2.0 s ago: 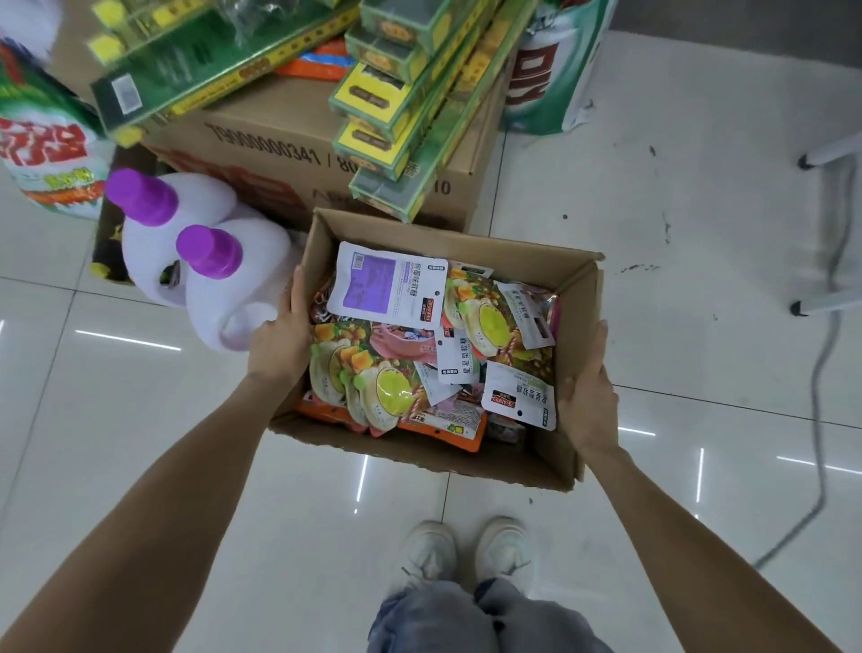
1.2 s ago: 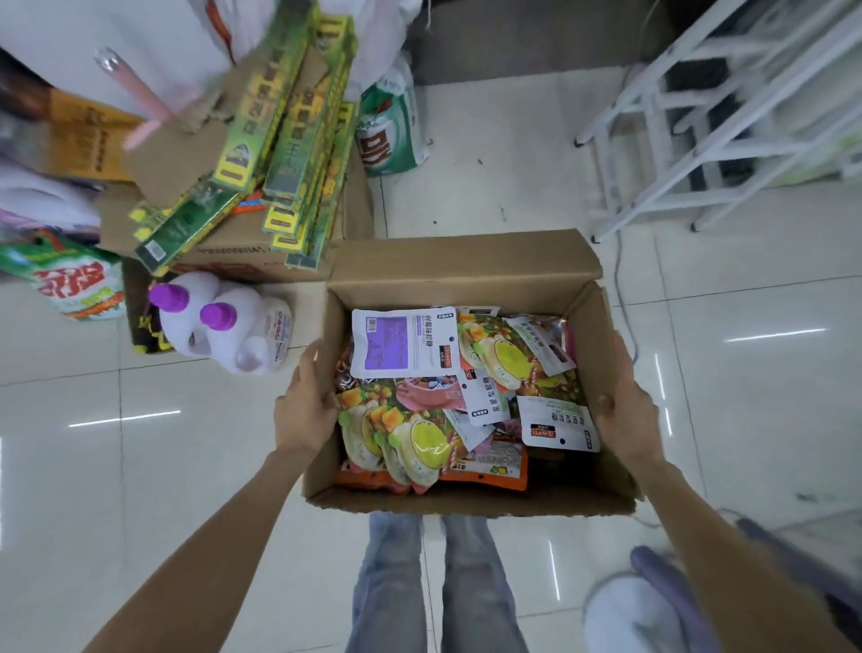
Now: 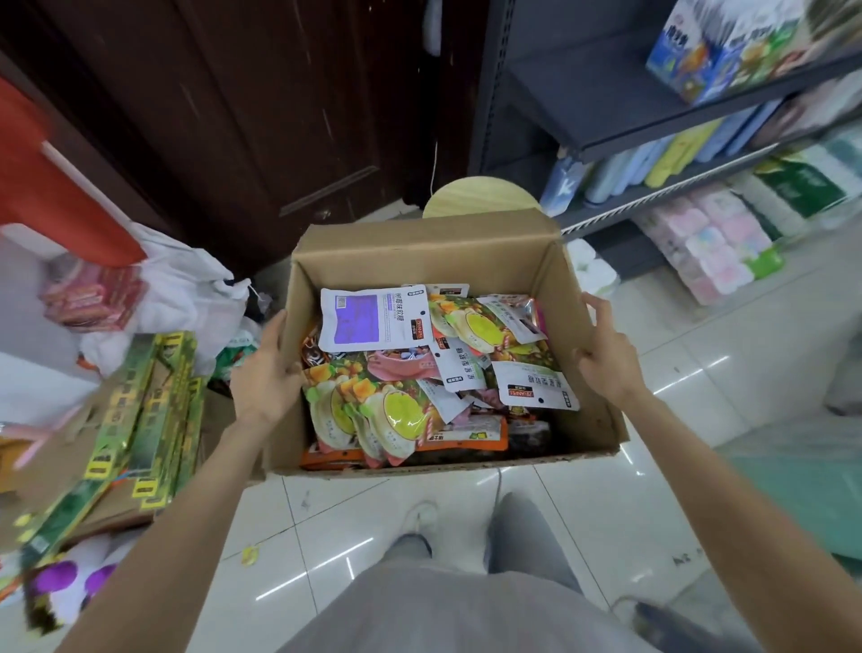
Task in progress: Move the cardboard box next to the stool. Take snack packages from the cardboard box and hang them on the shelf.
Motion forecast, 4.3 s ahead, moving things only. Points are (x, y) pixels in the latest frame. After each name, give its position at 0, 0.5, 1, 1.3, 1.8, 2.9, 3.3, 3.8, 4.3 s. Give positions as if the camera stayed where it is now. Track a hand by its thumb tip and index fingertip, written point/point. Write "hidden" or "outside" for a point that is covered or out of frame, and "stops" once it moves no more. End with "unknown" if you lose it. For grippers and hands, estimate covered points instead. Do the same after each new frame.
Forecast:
open cardboard box: (442, 353) (499, 240) (493, 163) (488, 161) (483, 153) (461, 175) stops
green star gummy pouch: (485, 324) (485, 324) (485, 324) (485, 324) (485, 324) (485, 324) (510, 134) (516, 130) (531, 110)
left hand: (294, 368)/(282, 312) (377, 277)/(352, 228) (396, 180)/(372, 135) (391, 176)/(367, 135) (390, 170)/(364, 126) (511, 142)/(479, 136) (501, 132)/(450, 116) (515, 128)/(495, 128) (523, 133)/(500, 98)
right hand: (583, 353)/(583, 300) (619, 194)/(610, 146) (593, 117)/(588, 76) (588, 113)/(582, 71) (581, 108)/(578, 67) (526, 166)/(510, 130) (529, 143)/(515, 130) (521, 139)/(518, 126) (535, 129)/(531, 111)

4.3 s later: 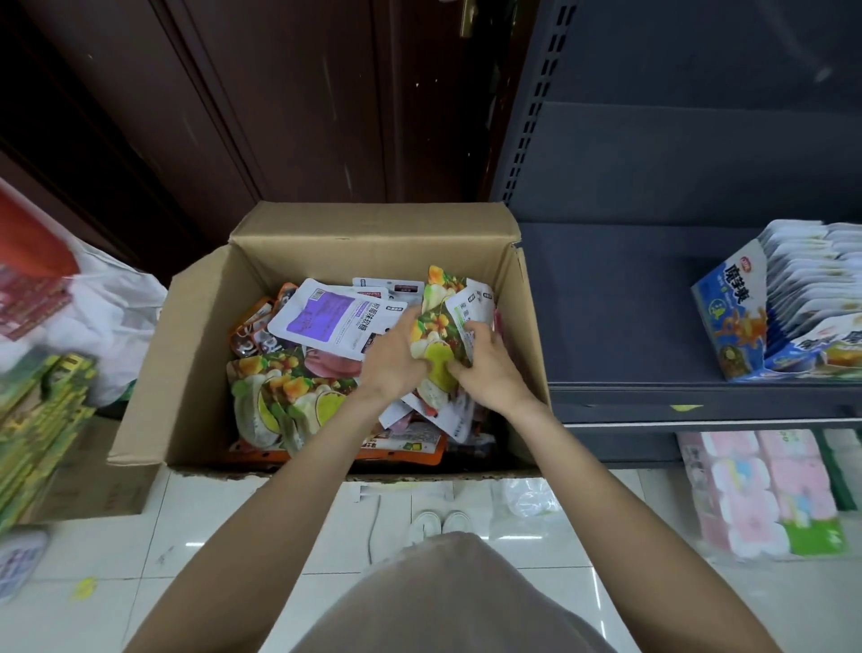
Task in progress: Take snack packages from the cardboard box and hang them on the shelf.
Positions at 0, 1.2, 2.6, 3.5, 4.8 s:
green star gummy pouch: (448, 334) (626, 337) outside hidden hidden
green star gummy pouch: hidden (493, 382) outside outside outside
left hand: (427, 359)/(420, 298) (514, 286)/(514, 256) outside outside outside
right hand: (448, 359)/(465, 323) (738, 275)/(731, 260) outside outside outside

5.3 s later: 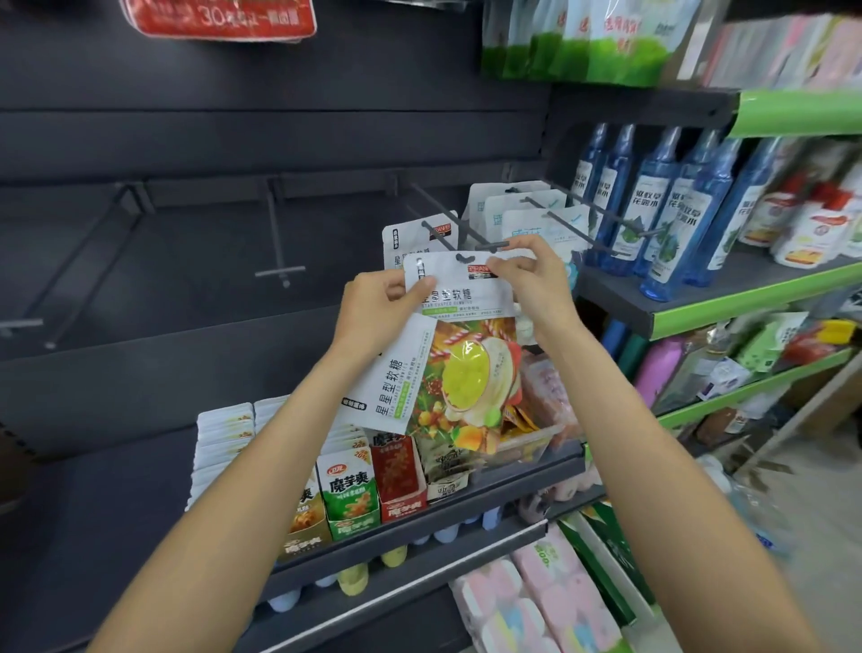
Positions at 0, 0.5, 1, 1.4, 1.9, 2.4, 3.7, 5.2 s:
green star gummy pouch: (465, 347) (426, 257) (426, 257) (426, 257) (426, 257) (426, 257) hidden hidden
green star gummy pouch: (396, 377) (414, 363) (516, 354) (486, 334) (479, 326) (493, 341) (415, 269) (415, 269)
left hand: (433, 272)/(414, 301) (426, 291)/(403, 297) (453, 323)/(459, 307) (429, 288)/(439, 261) (445, 292)/(429, 254) (468, 302)/(445, 256) (360, 323)/(362, 307) outside
right hand: (489, 257)/(502, 247) (448, 337)/(456, 291) (548, 354)/(547, 353) (513, 329)/(509, 324) (506, 319)/(518, 274) (525, 330)/(525, 297) (441, 329)/(437, 313) outside

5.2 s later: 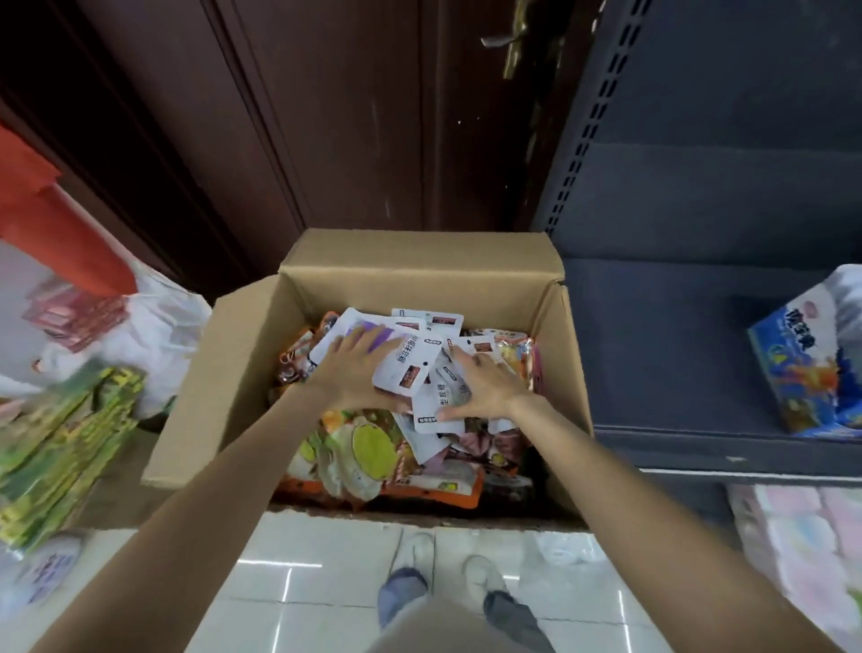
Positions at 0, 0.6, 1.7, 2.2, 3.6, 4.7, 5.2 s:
raspberry gummy pouch: hidden (472, 341) (682, 413) outside outside hidden hidden
chocolate milk candy pouch: hidden hidden (501, 346) outside outside outside outside
raspberry gummy pouch: (377, 347) (392, 323) (427, 289) outside outside outside outside
left hand: (410, 406)/(402, 336) (403, 312)/(404, 302) (484, 339)/(457, 284) outside outside outside outside
right hand: (436, 416)/(451, 345) (514, 353)/(511, 328) (696, 378)/(714, 364) outside outside outside outside

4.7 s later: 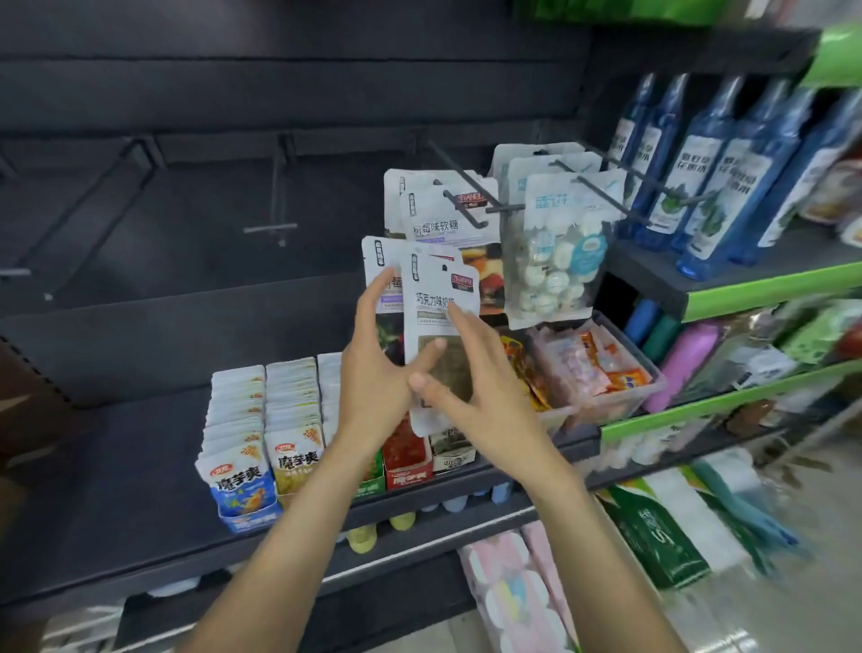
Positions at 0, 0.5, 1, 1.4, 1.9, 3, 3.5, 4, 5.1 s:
chocolate milk candy pouch: (442, 337) (456, 311) (485, 317) (481, 317) (480, 302) (434, 188) (434, 188) hidden hidden
raspberry gummy pouch: (391, 303) (420, 337) (405, 358) (410, 338) (413, 335) (483, 305) (453, 261) (431, 226) hidden
left hand: (441, 337)/(397, 270) (453, 332)/(427, 284) (423, 333)/(401, 300) (437, 367)/(419, 300) (444, 346)/(415, 284) (468, 290)/(445, 231) (457, 277)/(419, 199) (419, 253)/(394, 186) outside
right hand: (410, 377)/(447, 298) (491, 386)/(467, 318) (519, 345)/(515, 314) (510, 337)/(529, 289) (515, 317)/(529, 273) (510, 290)/(532, 235) (475, 267)/(490, 218) (450, 248)/(466, 226) outside

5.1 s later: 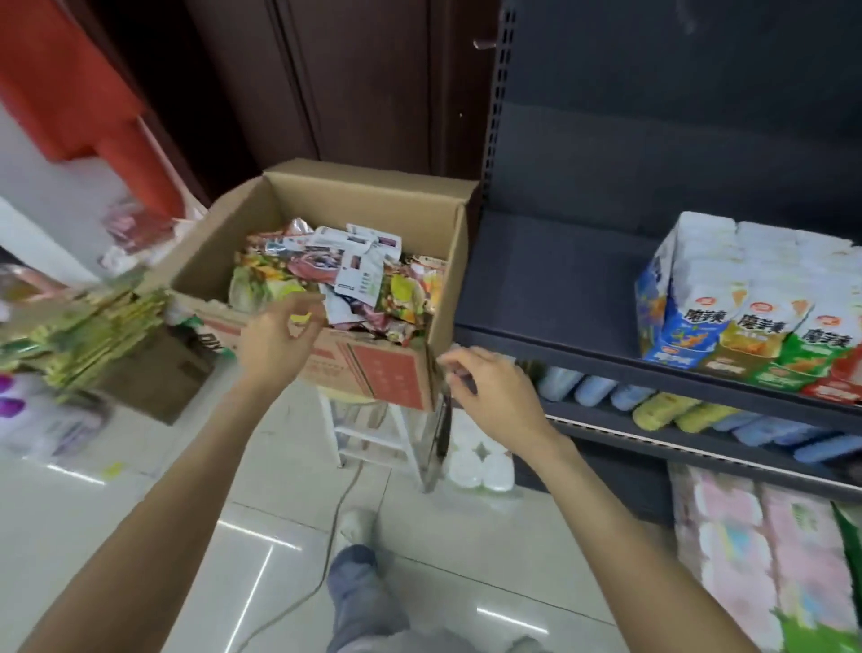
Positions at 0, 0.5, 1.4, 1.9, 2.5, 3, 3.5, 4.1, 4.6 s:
green star gummy pouch: hidden hidden (367, 273) (349, 276) (352, 264) (336, 185) (425, 219) (830, 482) outside
bunch of chocolate milk candy pouches: (334, 263) (334, 263) (334, 263) (355, 238) (377, 221) (364, 132) (389, 184) (761, 369) outside
left hand: (314, 320)/(320, 304) (309, 260)/(301, 225) (333, 263)/(331, 232) (343, 259)/(336, 243) (344, 246)/(343, 220) (324, 162)/(325, 138) (399, 225)/(402, 183) (758, 398)/(759, 354) outside
right hand: (450, 369)/(438, 357) (343, 309)/(366, 250) (360, 274)/(372, 263) (333, 270)/(374, 255) (360, 248)/(396, 236) (368, 172)/(371, 156) (432, 217)/(465, 211) outside outside

